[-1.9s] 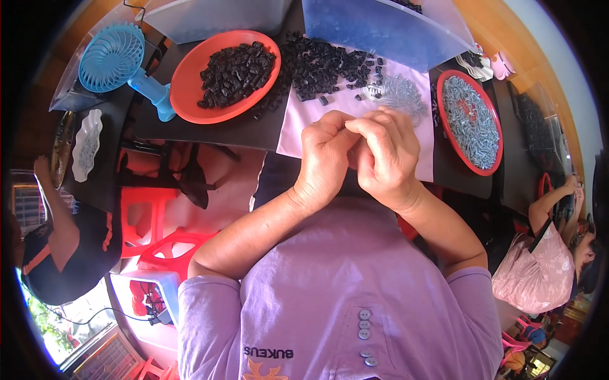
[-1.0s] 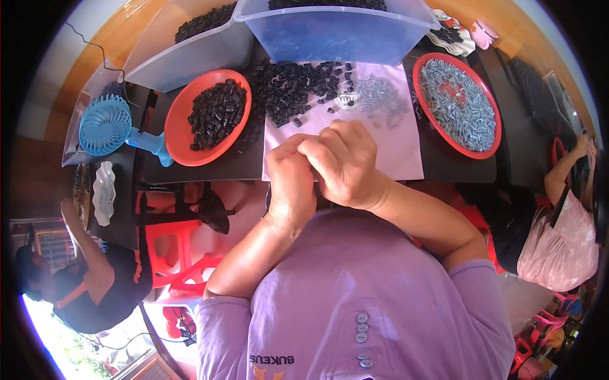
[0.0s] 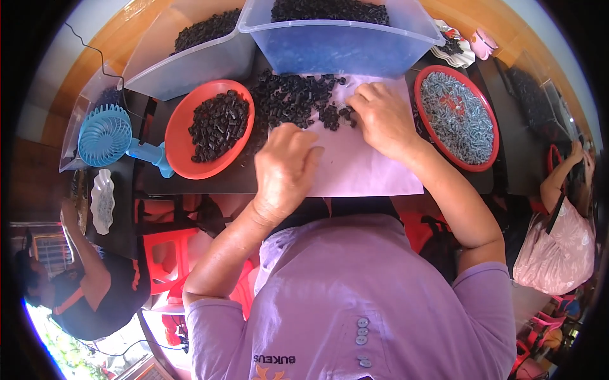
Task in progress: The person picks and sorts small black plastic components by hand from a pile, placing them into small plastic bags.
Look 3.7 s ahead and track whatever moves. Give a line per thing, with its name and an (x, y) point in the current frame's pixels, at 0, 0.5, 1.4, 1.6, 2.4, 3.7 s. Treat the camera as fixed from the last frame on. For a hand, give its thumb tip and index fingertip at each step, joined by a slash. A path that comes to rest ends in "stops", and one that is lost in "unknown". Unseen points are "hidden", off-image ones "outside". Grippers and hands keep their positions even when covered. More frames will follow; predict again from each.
left hand: (309, 149)/(310, 140) (332, 121)/(340, 109) (325, 119)/(335, 109) (328, 121)/(337, 111) (328, 155)/(333, 152) (329, 158)/(332, 156)
right hand: (363, 111)/(355, 105) (378, 100)/(374, 97) (379, 112)/(378, 109) (383, 117)/(382, 111) (369, 96)/(366, 93) (341, 151)/(330, 147)

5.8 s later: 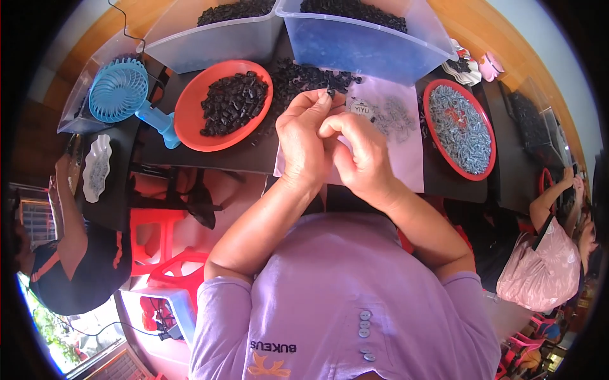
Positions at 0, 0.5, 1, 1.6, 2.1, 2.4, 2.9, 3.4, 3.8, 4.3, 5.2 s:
small black plastic piece: (330, 93) (332, 107) (341, 130) (339, 130) (339, 134) (339, 135) (343, 136) (344, 138) (341, 140) hidden hidden
left hand: (318, 97)/(329, 99) (326, 109)/(333, 110) (337, 134)/(340, 130) (333, 134)/(336, 130) (334, 136)/(337, 135) (334, 138)/(338, 135) (339, 138)/(341, 138) (339, 142)/(342, 142) (335, 142)/(339, 143) (327, 149)/(334, 144) (335, 116)/(337, 112)
right hand: (345, 135)/(337, 128) (353, 139)/(347, 132) (355, 123)/(348, 119) (348, 124)/(346, 118) (348, 127)/(345, 121) (348, 129)/(344, 124) (359, 132)/(346, 130) (352, 136)/(343, 135) (348, 141)/(338, 135) (330, 156)/(334, 138) (393, 107)/(385, 98)

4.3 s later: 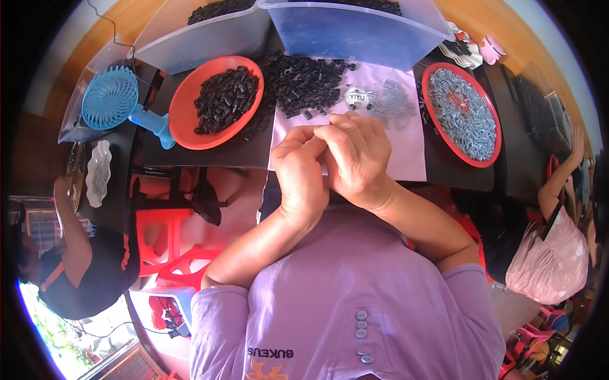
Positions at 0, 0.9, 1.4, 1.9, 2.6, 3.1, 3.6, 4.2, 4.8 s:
tangled small metal springs: hidden hidden hidden (388, 97) (373, 93) (379, 96) (379, 105) (372, 102) (371, 110)
left hand: (321, 140)/(328, 134) (329, 105)/(330, 101) (352, 113)/(356, 107) (364, 113)/(367, 106) (371, 108)/(368, 104) (379, 102)/(376, 101) (373, 108)/(369, 109) (370, 112)/(368, 112) (366, 117)/(363, 115)
right hand: (324, 147)/(325, 129) (389, 93)/(381, 83) (398, 97)/(394, 92) (395, 101)/(392, 94) (380, 94)/(377, 86) (384, 96)/(385, 86) (388, 102)/(389, 89) (379, 102)/(375, 95) (379, 109)/(377, 100)

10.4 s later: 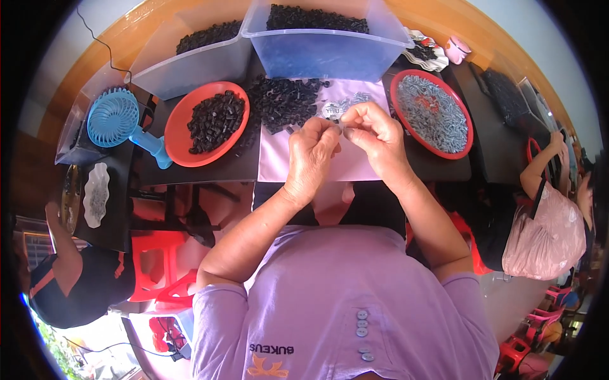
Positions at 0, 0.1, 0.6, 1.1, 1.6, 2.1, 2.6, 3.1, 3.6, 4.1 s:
tangled small metal springs: (342, 127) (339, 122) (346, 132) (397, 125) hidden hidden hidden hidden hidden hidden
left hand: (335, 130)/(337, 135) (334, 127)/(337, 132) (334, 130)/(336, 132) (293, 211)/(293, 207) (277, 222)/(280, 219) (275, 219)/(277, 217) (280, 215)/(282, 213) (282, 219)/(284, 218) (295, 192)/(294, 189) (319, 138)/(314, 129)
right hand: (348, 134)/(349, 122) (344, 126)/(344, 116) (349, 126)/(349, 117) (399, 127)/(399, 119) (332, 129)/(322, 128) (381, 96)/(378, 93) (334, 101)/(330, 99) (312, 96)/(303, 95) (311, 98)/(305, 92) (327, 124)/(326, 113)

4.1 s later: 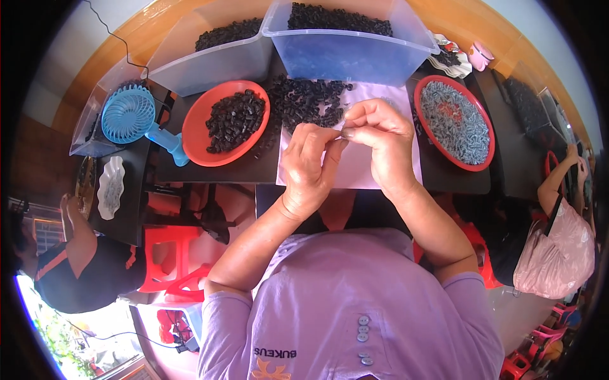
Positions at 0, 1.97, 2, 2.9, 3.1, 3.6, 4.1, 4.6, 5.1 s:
small black plastic piece: hidden hidden hidden hidden (361, 126) (358, 140) (358, 158) (357, 155) (343, 157)
left hand: (340, 144)/(335, 136) (345, 147)/(350, 153) (346, 145)/(350, 153) (352, 115)/(351, 114) (358, 129)/(358, 126) (355, 147)/(354, 139) (353, 161)/(354, 159) (350, 155)/(354, 156) (338, 160)/(342, 160)
right hand: (349, 131)/(348, 119) (358, 153)/(358, 147) (359, 152)/(359, 147) (375, 128)/(375, 123) (371, 128)/(370, 123) (371, 143)/(370, 134) (367, 164)/(363, 153) (363, 158)/(360, 148) (364, 119)/(357, 117)

